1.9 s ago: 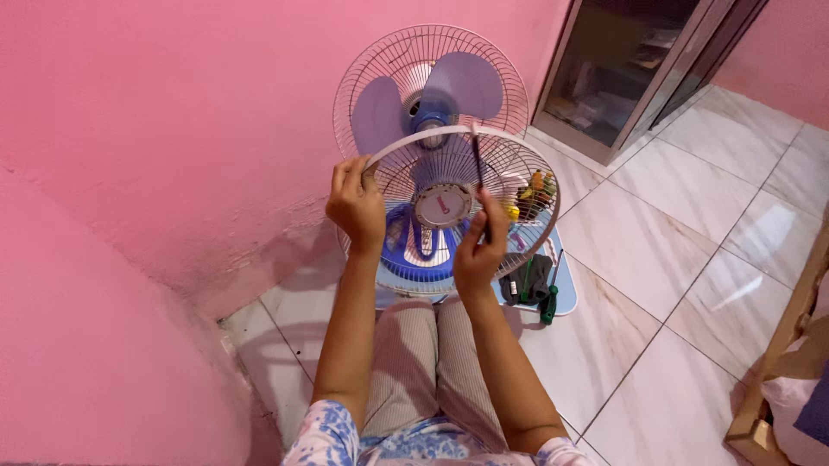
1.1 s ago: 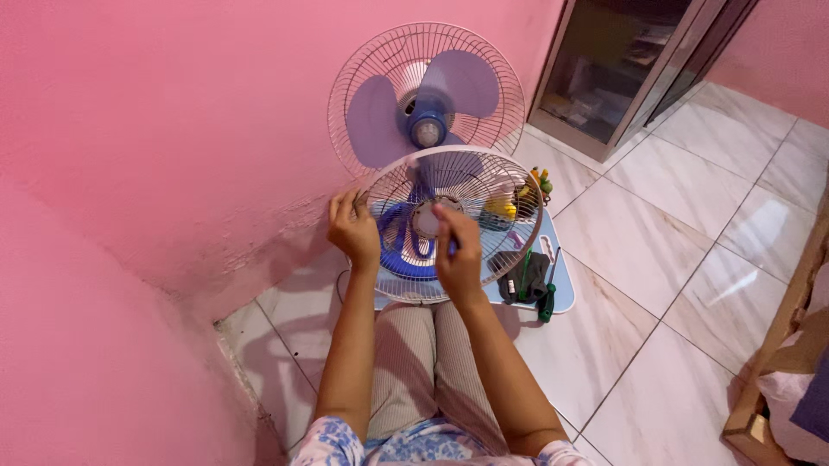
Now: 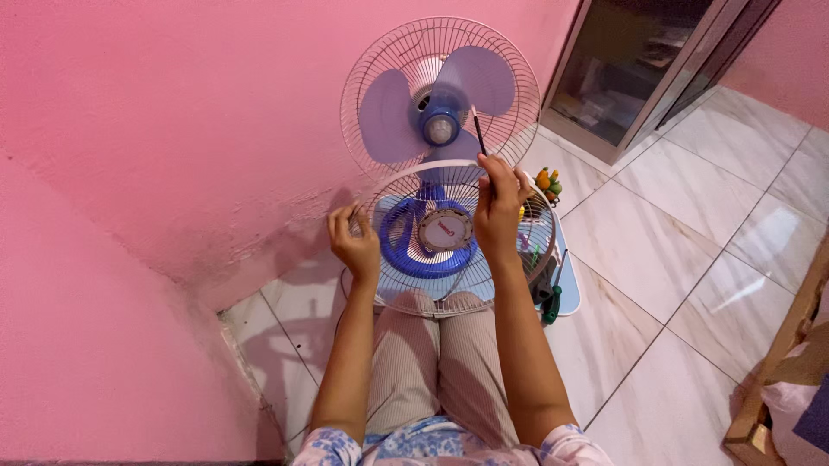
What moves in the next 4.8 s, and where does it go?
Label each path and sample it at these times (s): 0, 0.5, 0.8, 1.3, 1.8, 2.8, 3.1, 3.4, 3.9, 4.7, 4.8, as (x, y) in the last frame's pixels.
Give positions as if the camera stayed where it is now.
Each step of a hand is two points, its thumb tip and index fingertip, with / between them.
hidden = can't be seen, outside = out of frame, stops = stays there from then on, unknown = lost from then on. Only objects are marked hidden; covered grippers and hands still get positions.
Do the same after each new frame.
black toothbrush with pink bristles: (484, 155) (481, 157) (443, 214) (444, 207) (468, 204) (473, 193) (426, 204) (477, 192) (467, 196) (512, 194) (514, 164)
left hand: (363, 206)/(357, 202) (400, 181)/(409, 164) (391, 180)/(400, 163) (392, 181)/(401, 163) (391, 181)/(402, 164) (378, 179)/(376, 169) (379, 180)/(376, 172) (368, 186)/(366, 174) (366, 193)/(362, 185) (359, 200)/(353, 191) (359, 201)/(354, 193)
right hand: (483, 176)/(482, 158) (476, 189)/(478, 167) (452, 235)/(448, 218) (449, 229)/(449, 211) (465, 226)/(466, 207) (464, 222)/(469, 199) (433, 232)/(433, 211) (473, 219)/(475, 200) (469, 221)/(468, 203) (515, 216)/(510, 199) (507, 194)/(507, 176)

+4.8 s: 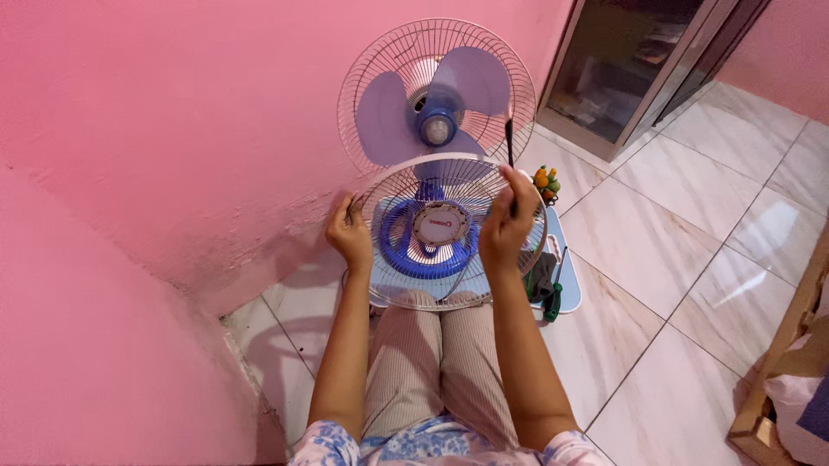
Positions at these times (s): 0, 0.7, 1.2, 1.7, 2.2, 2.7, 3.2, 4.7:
black toothbrush with pink bristles: (510, 162) (475, 155) (471, 208) (453, 214) (438, 207) (450, 206) (464, 203) (478, 200)
left hand: (357, 202)/(351, 194) (403, 179)/(402, 156) (412, 175)/(421, 154) (414, 174)/(420, 156) (413, 178)/(420, 159) (419, 174)/(418, 160) (388, 176)/(393, 163) (361, 203)/(353, 198)
right hand: (503, 191)/(503, 174) (475, 177)/(471, 160) (471, 221)/(473, 206) (457, 229)/(455, 212) (444, 229)/(443, 210) (451, 228)/(451, 209) (467, 225)/(467, 206) (470, 216)/(472, 199)

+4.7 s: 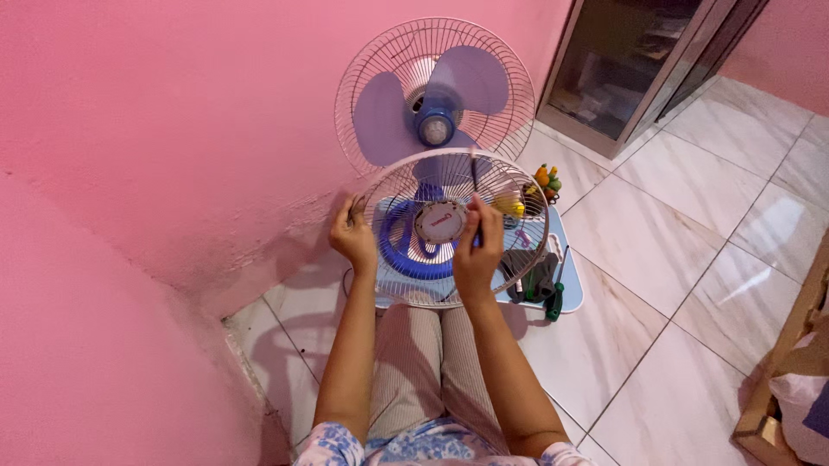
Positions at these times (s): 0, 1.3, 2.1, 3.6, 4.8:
black toothbrush with pink bristles: (475, 197) (488, 158) (476, 198) (504, 206) (539, 219)
left hand: (358, 201)/(350, 196) (431, 175)/(421, 148) (416, 171)/(421, 151) (417, 169)/(418, 156) (395, 183)/(405, 165)
right hand: (468, 213)/(470, 196) (481, 179)/(480, 163) (473, 213)/(475, 196) (501, 222)/(503, 204) (559, 240)/(554, 216)

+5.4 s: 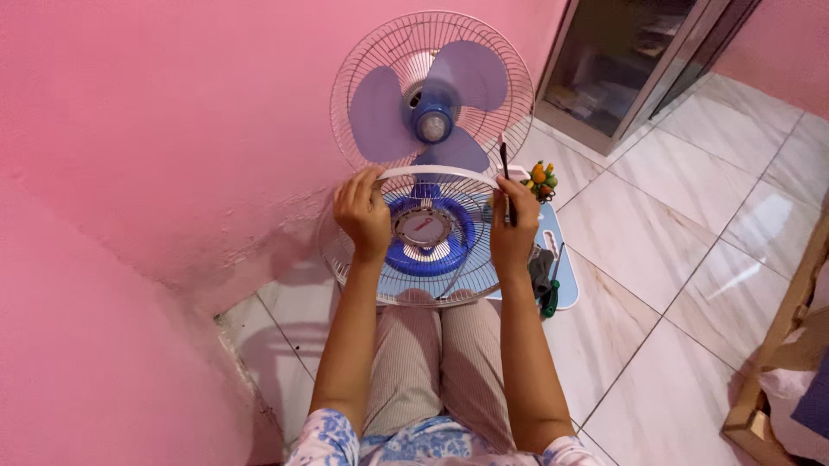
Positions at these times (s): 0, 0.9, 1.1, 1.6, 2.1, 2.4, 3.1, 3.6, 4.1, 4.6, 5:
white wire fan front grille: (422, 233) (468, 228) (465, 232) (453, 234) (451, 231) (438, 221) (444, 227) (440, 228) (440, 229) stops
black toothbrush with pink bristles: (506, 179) (484, 150) (481, 151) (445, 203) (442, 212) (451, 196) (421, 206) (443, 211) (511, 188) (497, 159) (475, 150)
left hand: (376, 180)/(377, 171) (417, 185)/(416, 158) (413, 182)/(420, 162) (392, 184)/(398, 165) (383, 183)/(385, 168) (372, 183)/(375, 168) (372, 185)/(374, 171) (371, 188)/(371, 174) (369, 189)/(367, 176) (371, 190)/(371, 177) (400, 177)/(405, 151)
right hand: (494, 192)/(500, 179) (488, 165)/(480, 158) (481, 166)/(475, 159) (448, 216)/(452, 198) (445, 221)/(444, 210) (449, 214)/(448, 200) (425, 227)/(426, 212) (447, 221)/(446, 211) (513, 203)/(512, 192) (484, 169)/(485, 164) (471, 168)/(465, 161)

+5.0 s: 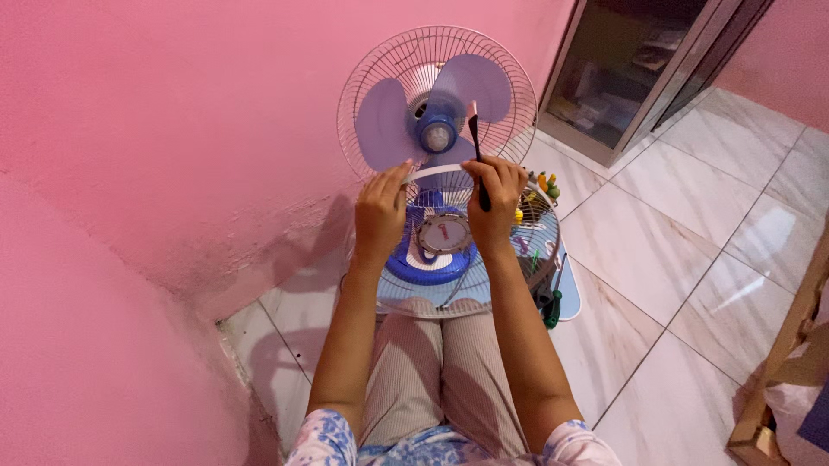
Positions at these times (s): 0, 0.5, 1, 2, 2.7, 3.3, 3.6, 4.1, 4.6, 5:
black toothbrush with pink bristles: (478, 157) (460, 154) (440, 220) (458, 207) (500, 151) (494, 160) (497, 174) (481, 199) (455, 208) (466, 207)
left hand: (405, 184)/(409, 157) (388, 193)/(397, 173) (384, 191)/(385, 176) (376, 192)/(373, 181) (363, 200)/(358, 193) (422, 179)/(418, 155) (417, 178)/(426, 157) (410, 181)/(425, 160) stops
right hand: (474, 174)/(468, 167) (454, 172)/(452, 165) (437, 230)/(437, 219) (457, 220)/(457, 208) (480, 170)/(492, 157) (482, 172)/(485, 166) (486, 190)/(494, 174) (475, 210)/(477, 196) (456, 220)/(456, 205) (468, 218)/(470, 206)

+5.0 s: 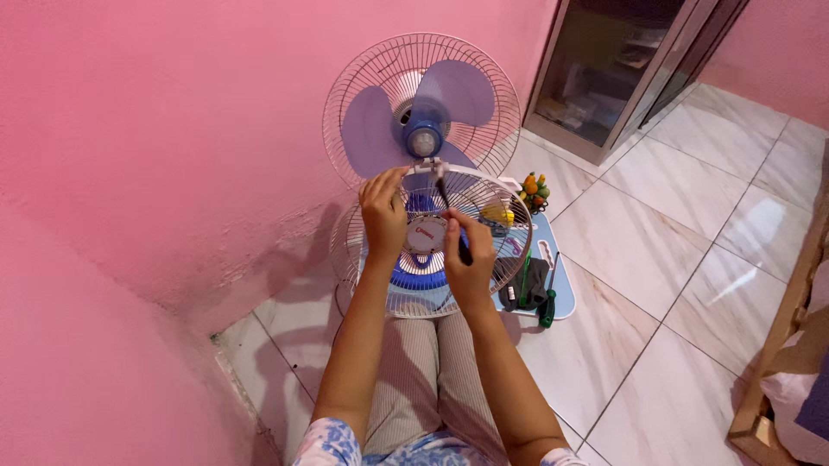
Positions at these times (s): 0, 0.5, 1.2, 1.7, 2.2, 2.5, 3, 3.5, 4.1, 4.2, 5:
white wire fan front grille: (430, 238) (430, 238) (429, 239) (432, 242) (435, 247) (437, 245) (436, 250) (434, 253) stops
black toothbrush with pink bristles: (449, 212) (451, 214) (514, 218) (523, 188) (518, 199) (518, 214) (498, 236) (496, 249) (490, 260) (488, 260) (475, 258)
left hand: (393, 189)/(404, 168) (395, 187)/(405, 168) (401, 187)/(403, 173) (392, 192)/(395, 179) (381, 207)/(389, 192) (394, 238)/(393, 212) (391, 248)/(398, 218) (396, 267)/(397, 251) (391, 284)/(397, 268) (391, 288)/(395, 270) (387, 296)/(390, 274)
right hand: (452, 222)/(453, 211) (454, 224)/(454, 214) (524, 222)/(515, 215) (495, 202)/(512, 187) (504, 211)/(508, 205) (510, 227)/(508, 221) (485, 246)/(486, 250) (478, 265)/(479, 272) (471, 276)/(473, 285) (468, 279)/(473, 284) (454, 319)/(467, 273)

